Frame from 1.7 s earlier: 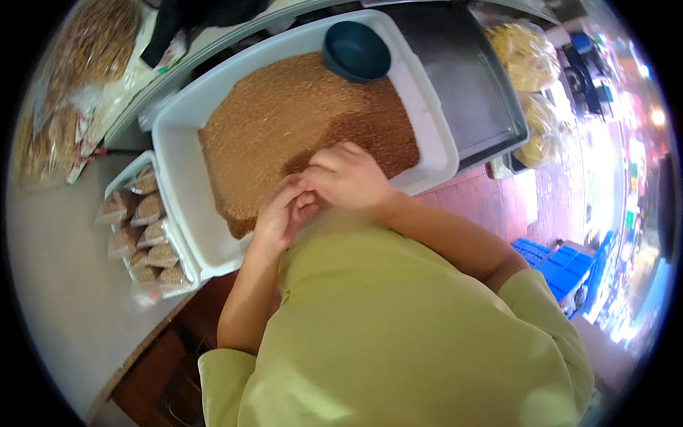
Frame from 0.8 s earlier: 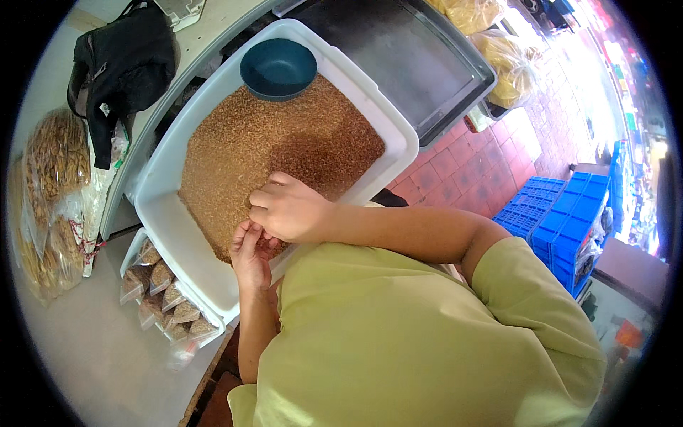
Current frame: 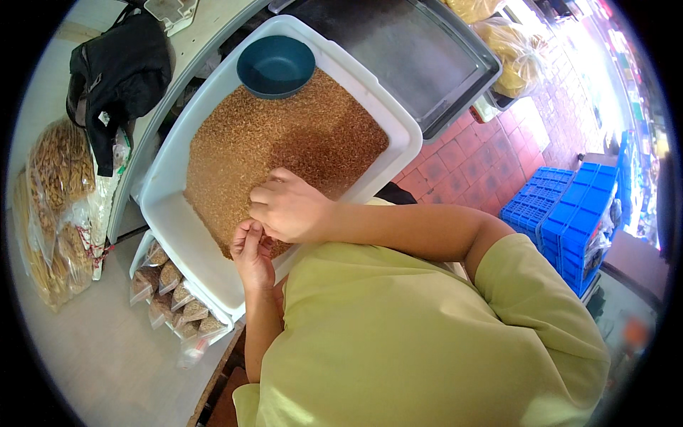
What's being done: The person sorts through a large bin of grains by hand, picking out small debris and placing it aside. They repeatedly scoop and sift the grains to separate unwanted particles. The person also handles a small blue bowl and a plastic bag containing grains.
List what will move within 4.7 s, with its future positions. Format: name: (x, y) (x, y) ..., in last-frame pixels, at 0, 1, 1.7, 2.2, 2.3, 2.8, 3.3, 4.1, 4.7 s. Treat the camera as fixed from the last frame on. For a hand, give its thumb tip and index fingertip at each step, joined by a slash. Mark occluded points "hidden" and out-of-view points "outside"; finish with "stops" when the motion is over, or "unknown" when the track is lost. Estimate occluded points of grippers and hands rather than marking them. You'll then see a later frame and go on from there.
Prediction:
left hand: (253, 225)/(257, 224) (265, 223)/(266, 224) (332, 202)/(331, 187) (305, 231)/(302, 221) (307, 228)/(304, 217) (303, 223)/(301, 214) (253, 185)/(265, 182) (262, 200)/(266, 201) (297, 206)/(301, 207)
right hand: (265, 226)/(267, 220) (490, 99)/(490, 91) (359, 156)/(356, 152) (348, 159)/(347, 151) (348, 160)/(346, 152) (343, 155)/(343, 150) (262, 173)/(261, 173) (266, 195)/(261, 197) (303, 204)/(297, 202)

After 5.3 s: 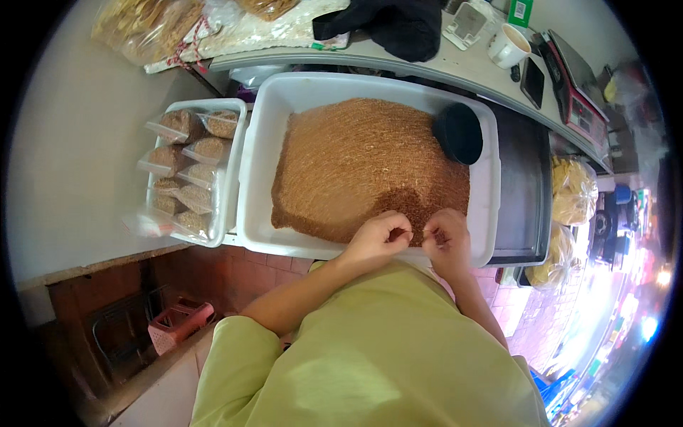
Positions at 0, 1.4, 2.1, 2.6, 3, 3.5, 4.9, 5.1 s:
left hand: (409, 238)/(407, 234) (372, 189)/(373, 184) (372, 190)/(371, 187) (391, 216)/(394, 213) (394, 218)/(398, 216) (403, 221)/(405, 222) (392, 237)/(393, 237) (394, 241)/(395, 242)
right hand: (428, 233)/(432, 231) (445, 218)/(442, 211) (431, 223)/(430, 217) (406, 216)/(404, 211) (413, 222)/(412, 218) (415, 224)/(419, 220) (409, 237)/(412, 237) (409, 243)/(412, 241)

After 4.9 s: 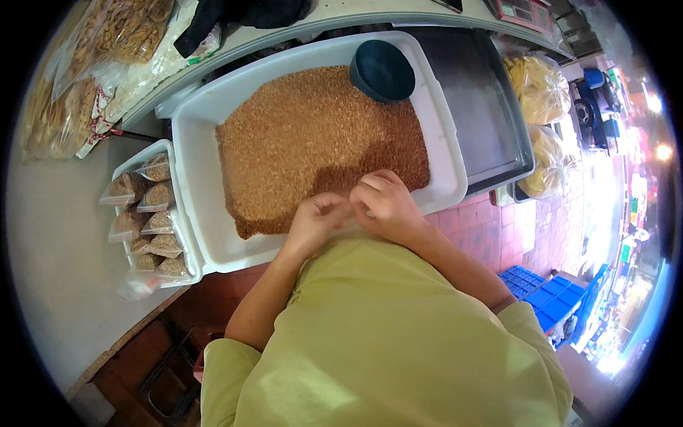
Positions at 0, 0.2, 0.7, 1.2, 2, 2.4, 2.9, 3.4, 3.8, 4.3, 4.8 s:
left hand: (347, 208)/(349, 208) (350, 212)/(352, 212) (359, 212)/(358, 214) (359, 198)/(356, 200) (257, 217)/(256, 218) (265, 236)/(260, 237) (242, 216)/(238, 216) (235, 173)/(222, 162) (226, 138)/(226, 135) (225, 120)/(234, 115) (250, 118)/(248, 112)
right hand: (359, 203)/(361, 203) (364, 209)/(363, 206) (368, 206)/(369, 201) (562, 185)/(553, 176) (567, 184)/(558, 175) (427, 169)/(431, 167) (431, 179)/(432, 179) (435, 175)/(433, 173) (432, 177)/(432, 175) (434, 184)/(433, 178) (433, 186)/(432, 178)

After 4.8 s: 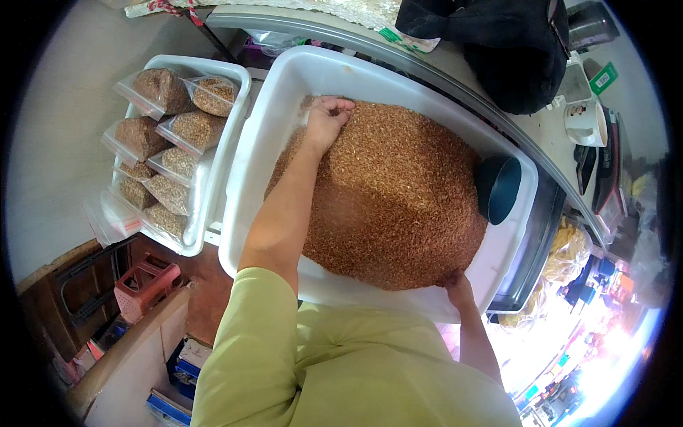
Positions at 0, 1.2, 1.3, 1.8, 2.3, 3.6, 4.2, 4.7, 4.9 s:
left hand: (348, 114)/(350, 106) (382, 202)/(384, 197) (393, 222)/(394, 218) (410, 260)/(412, 255) (414, 264)/(413, 258) (404, 266)/(401, 260) (310, 111)/(311, 108) (363, 99)/(362, 102) (378, 104)/(373, 106)
right hand: (446, 280)/(450, 272) (447, 266)/(449, 259) (440, 260)/(442, 253) (419, 268)/(421, 265) (423, 273)/(425, 270) (441, 275)/(441, 273) (475, 373)/(474, 369) (485, 305)/(484, 297) (485, 305)/(483, 298)

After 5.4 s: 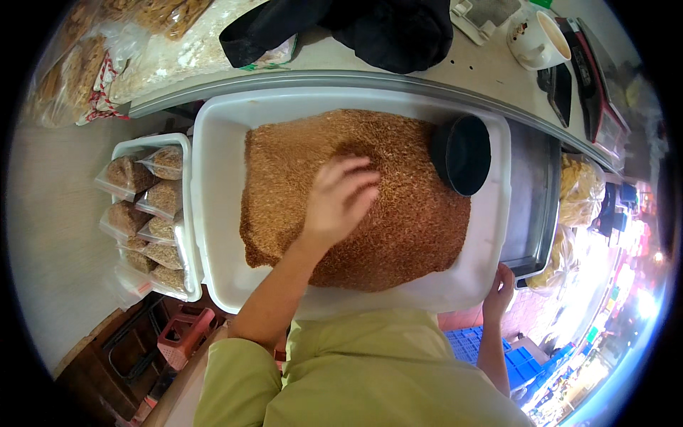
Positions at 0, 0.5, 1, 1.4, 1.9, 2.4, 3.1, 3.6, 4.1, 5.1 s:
handful of brown grains: hidden hidden hidden hidden hidden hidden (363, 140) (370, 170) (368, 173) (366, 181)
left hand: (373, 188)/(375, 175) (361, 118)/(361, 111) (336, 112)/(333, 111) (330, 111)/(329, 111) (334, 116)/(337, 116) (336, 115)/(340, 116) (341, 118)/(361, 124) (368, 171)/(373, 156) (374, 181)/(376, 166) (375, 180)/(380, 172)
right hand: (501, 274)/(499, 268) (499, 268)/(496, 259) (497, 268)/(494, 259) (419, 157)/(412, 133) (398, 143)/(395, 139) (382, 119)/(383, 119) (394, 135)/(389, 137) (393, 174)/(386, 171) (393, 178)/(390, 174) (398, 172)/(397, 170)

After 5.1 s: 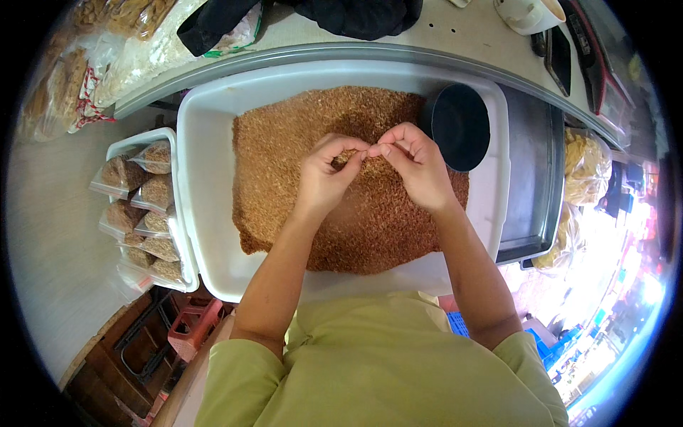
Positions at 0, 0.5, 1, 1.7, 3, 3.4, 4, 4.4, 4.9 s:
left hand: (361, 157)/(365, 149) (358, 158)/(362, 150) (354, 163)/(362, 153) (358, 171)/(365, 157) (358, 165)/(365, 153) (357, 163)/(366, 150) (350, 160)/(363, 151) (355, 167)/(364, 147) (347, 171)/(355, 163)
right hand: (383, 147)/(383, 145) (383, 149)/(383, 146) (386, 148)/(384, 146) (387, 157)/(385, 153) (380, 169)/(377, 158) (373, 166)/(370, 158) (371, 165)/(371, 159) (374, 167)/(375, 161) (393, 182)/(396, 181)

